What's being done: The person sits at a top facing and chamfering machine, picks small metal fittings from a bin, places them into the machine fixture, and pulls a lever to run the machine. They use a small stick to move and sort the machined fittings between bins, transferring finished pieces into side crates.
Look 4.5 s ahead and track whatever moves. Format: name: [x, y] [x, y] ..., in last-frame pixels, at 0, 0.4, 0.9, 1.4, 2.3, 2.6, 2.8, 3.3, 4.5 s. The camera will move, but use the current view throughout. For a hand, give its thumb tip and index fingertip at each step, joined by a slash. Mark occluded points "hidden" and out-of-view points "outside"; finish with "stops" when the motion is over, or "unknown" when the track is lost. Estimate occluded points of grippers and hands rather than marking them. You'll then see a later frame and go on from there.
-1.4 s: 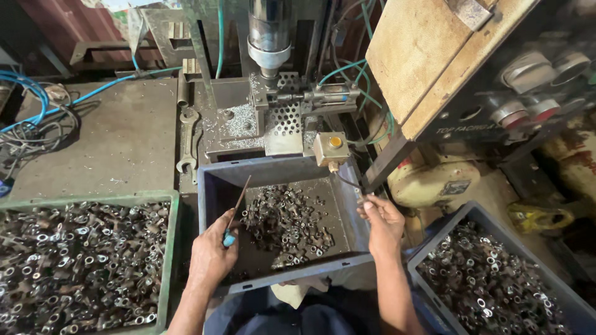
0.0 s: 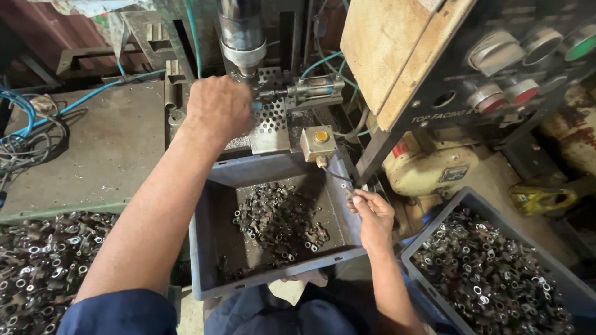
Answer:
blue-handled metal stick: [256, 106] [255, 104] [120, 198] [104, 222] [100, 221] [95, 216] [87, 225] [259, 226] [232, 232]
small metal fitting: [350, 196] [347, 192] [291, 156] [266, 103] [256, 98] stops
small metal fitting: hidden hidden hidden hidden hidden hidden [106, 234] [272, 246] [330, 215]
left hand: [239, 109]/[234, 108] [239, 115]/[239, 108] [127, 220]/[128, 209] [124, 248]/[114, 233] [116, 239]/[115, 233] [113, 232]/[110, 230] [112, 241]/[109, 236] [266, 252]/[264, 245] [238, 255]/[237, 242]
right hand: [356, 200]/[356, 191] [355, 199]/[355, 190] [305, 159]/[301, 151] [275, 101]/[275, 101] [312, 152]/[315, 135] [313, 152]/[322, 126] [310, 170]/[320, 145] [278, 244]/[268, 239] [336, 221]/[337, 216]

